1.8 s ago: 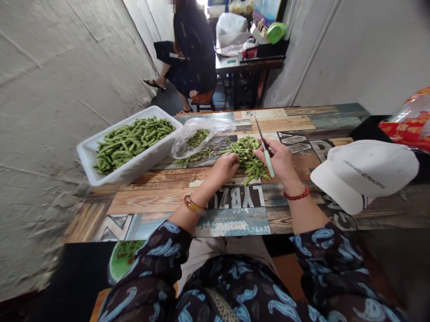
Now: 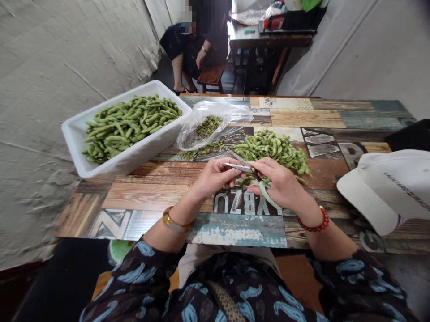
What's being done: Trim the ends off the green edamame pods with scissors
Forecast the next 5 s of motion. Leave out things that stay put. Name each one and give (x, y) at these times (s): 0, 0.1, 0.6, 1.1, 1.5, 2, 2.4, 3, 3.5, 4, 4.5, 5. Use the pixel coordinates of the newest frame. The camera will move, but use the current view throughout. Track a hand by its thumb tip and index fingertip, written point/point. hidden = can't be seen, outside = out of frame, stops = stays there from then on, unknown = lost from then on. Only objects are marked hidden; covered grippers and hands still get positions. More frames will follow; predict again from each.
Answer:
scissors with pale green handles: (254, 173) (254, 172) (255, 174) (264, 166) (254, 170) (256, 170) (255, 170) (255, 171) (267, 159) (266, 160) (266, 161) (263, 163)
green edamame pod: (233, 170) (235, 171) (235, 171) (228, 159) (228, 157) (236, 166) (240, 169) (239, 170) hidden hidden hidden hidden
left hand: (245, 170)/(244, 172) (245, 170)/(244, 172) (245, 170)/(243, 173) (236, 161)/(228, 161) (228, 155)/(227, 152) (239, 165)/(241, 164) (244, 167)/(245, 170) (243, 168)/(245, 172) (244, 171)/(241, 175) (242, 176)/(243, 175) (238, 161)/(232, 163) (237, 160)/(240, 157)
right hand: (248, 191)/(245, 164) (247, 190)/(245, 165) (250, 186)/(245, 168) (254, 178)/(255, 160) (250, 183)/(248, 162) (251, 182)/(247, 163) (250, 184)/(247, 164) (249, 185)/(246, 166) (260, 169)/(261, 152) (257, 170)/(259, 154) (257, 173)/(259, 155) (255, 175)/(255, 158)

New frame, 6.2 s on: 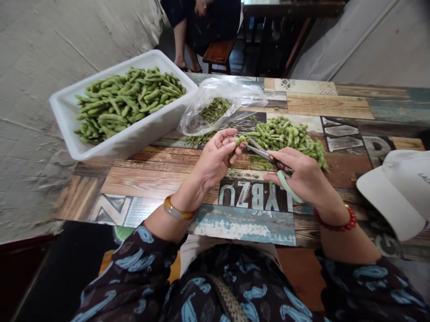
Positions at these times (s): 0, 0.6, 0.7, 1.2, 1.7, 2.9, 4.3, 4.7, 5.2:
scissors with pale green handles: (273, 160) (274, 162) (273, 163) (269, 161) (271, 166) (268, 160) (268, 159) (294, 150) (285, 149)
green edamame pod: (240, 140) (249, 147) (249, 147) (251, 150) (250, 153) (242, 153) (246, 150) hidden hidden
left hand: (241, 143)/(236, 133) (252, 150)/(248, 149) (253, 152)/(247, 151) (255, 154)/(252, 153) (253, 154)/(246, 156) (252, 154)/(243, 153) (250, 153)/(244, 152) (244, 144)/(246, 149) (254, 156)/(250, 159)
right hand: (264, 175)/(263, 156) (263, 177)/(261, 157) (262, 178)/(261, 158) (260, 180)/(258, 155) (261, 181)/(259, 161) (257, 179)/(259, 151) (261, 172)/(262, 153) (275, 158)/(281, 138) (274, 156)/(278, 140)

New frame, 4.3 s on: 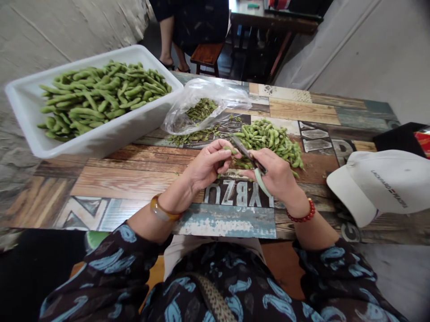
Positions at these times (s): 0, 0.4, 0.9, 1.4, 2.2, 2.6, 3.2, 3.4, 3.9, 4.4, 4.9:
scissors with pale green handles: (251, 159) (274, 150) (267, 150) (262, 155) (259, 154) (250, 163) (251, 165) (251, 167) (253, 160) (252, 162) (249, 162)
green edamame pod: hidden hidden hidden (240, 152) (229, 147) (225, 157) (229, 155) (228, 153) (224, 147) (231, 156) (230, 158)
left hand: (235, 153)/(229, 152) (229, 145)/(232, 149) (239, 156)/(235, 159) (254, 157)/(247, 154) (233, 156)/(231, 150) (241, 160)/(238, 162) (240, 161)/(237, 159) (239, 161)/(231, 159) (227, 149)/(219, 145) (238, 155)/(234, 159) (239, 160)/(235, 164)
right hand: (245, 171)/(246, 153) (258, 158)/(263, 140) (256, 156)/(260, 141) (255, 161)/(253, 149) (250, 173)/(253, 151) (242, 182)/(242, 158) (243, 179)/(243, 161) (244, 178)/(244, 163) (244, 174)/(246, 155) (245, 173)/(245, 154) (242, 179)/(243, 157)

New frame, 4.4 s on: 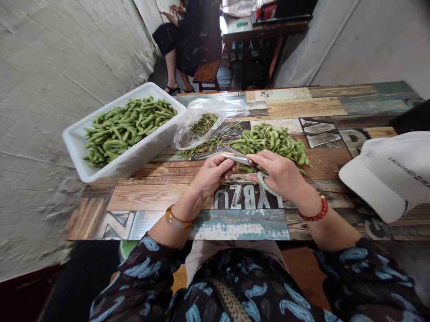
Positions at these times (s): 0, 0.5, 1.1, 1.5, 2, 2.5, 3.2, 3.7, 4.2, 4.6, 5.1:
scissors with pale green handles: (253, 165) (250, 166) (250, 166) (249, 164) (261, 156) (260, 155) (263, 157) (252, 167) (251, 167) (256, 162) (251, 165)
left hand: (237, 161)/(235, 164) (239, 164)/(237, 169) (237, 164)/(234, 169) (239, 163)/(236, 168) (234, 164)/(237, 165) (248, 170)/(245, 170) (236, 160)/(235, 157) (241, 167)/(236, 166) (241, 167)/(239, 165) (232, 158)/(227, 156) (237, 162)/(229, 160)
right hand: (248, 176)/(245, 158) (246, 182)/(244, 161) (245, 186)/(244, 163) (245, 182)/(243, 164) (253, 165)/(254, 150) (254, 164)/(255, 149) (252, 171)/(253, 151) (246, 185)/(241, 161) (246, 183)/(241, 164) (247, 179)/(247, 158) (244, 182)/(242, 160)

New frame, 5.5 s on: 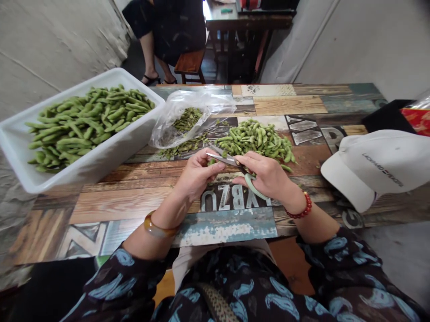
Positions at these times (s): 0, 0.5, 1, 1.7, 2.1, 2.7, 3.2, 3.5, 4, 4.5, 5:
scissors with pale green handles: (240, 166) (243, 166) (268, 145) (256, 149) (257, 151) (271, 145) (268, 142) (267, 145) (255, 157) (242, 162) (250, 162)
green edamame pod: (213, 161) (213, 160) (203, 166) hidden hidden hidden hidden hidden hidden hidden hidden
green edamame pod: hidden hidden hidden hidden hidden hidden hidden (219, 153) (212, 153) (208, 155) (208, 154)
left hand: (228, 165)/(217, 163) (225, 162)/(217, 161) (214, 150)/(210, 160) (194, 142)/(196, 149) (66, 69)/(69, 79) (232, 145)/(233, 132) (230, 148)/(229, 146) (219, 146)/(217, 149) (216, 152)/(209, 152) (210, 147)/(205, 152) (210, 144)/(215, 146)
right hand: (234, 181)/(231, 162) (237, 179)/(235, 161) (255, 151)/(257, 137) (247, 157)/(250, 143) (248, 159)/(250, 145) (259, 147)/(260, 134) (256, 149)/(258, 137) (255, 151)/(256, 138) (244, 164)/(244, 147) (236, 180)/(234, 156) (240, 177)/(238, 157)

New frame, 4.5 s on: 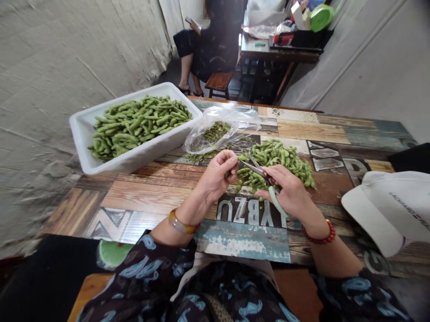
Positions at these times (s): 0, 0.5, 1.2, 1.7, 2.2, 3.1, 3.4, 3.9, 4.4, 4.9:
scissors with pale green handles: (265, 176) (274, 178) (269, 179) (267, 177) (269, 179) (264, 179) (265, 179) (274, 174) (263, 179) (267, 175)
green edamame pod: (237, 165) (237, 163) (245, 173) (246, 169) (247, 166) (247, 171) (248, 168) (248, 166) (236, 160) (244, 165)
left hand: (242, 158)/(233, 161) (242, 155)/(243, 157) (258, 176)/(258, 177) (255, 172)/(254, 176) (253, 169)/(246, 172) (257, 173)/(253, 181) (254, 169)/(249, 177) (253, 169)/(250, 170) (249, 164)/(245, 163) (253, 168)/(250, 175)
right hand: (256, 192)/(258, 169) (261, 190)/(262, 171) (260, 191)/(259, 171) (259, 193)/(258, 170) (259, 190)/(260, 172) (258, 193)/(258, 175) (258, 192)/(258, 175) (262, 183)/(264, 166) (256, 191)/(255, 176) (259, 191)/(259, 171)

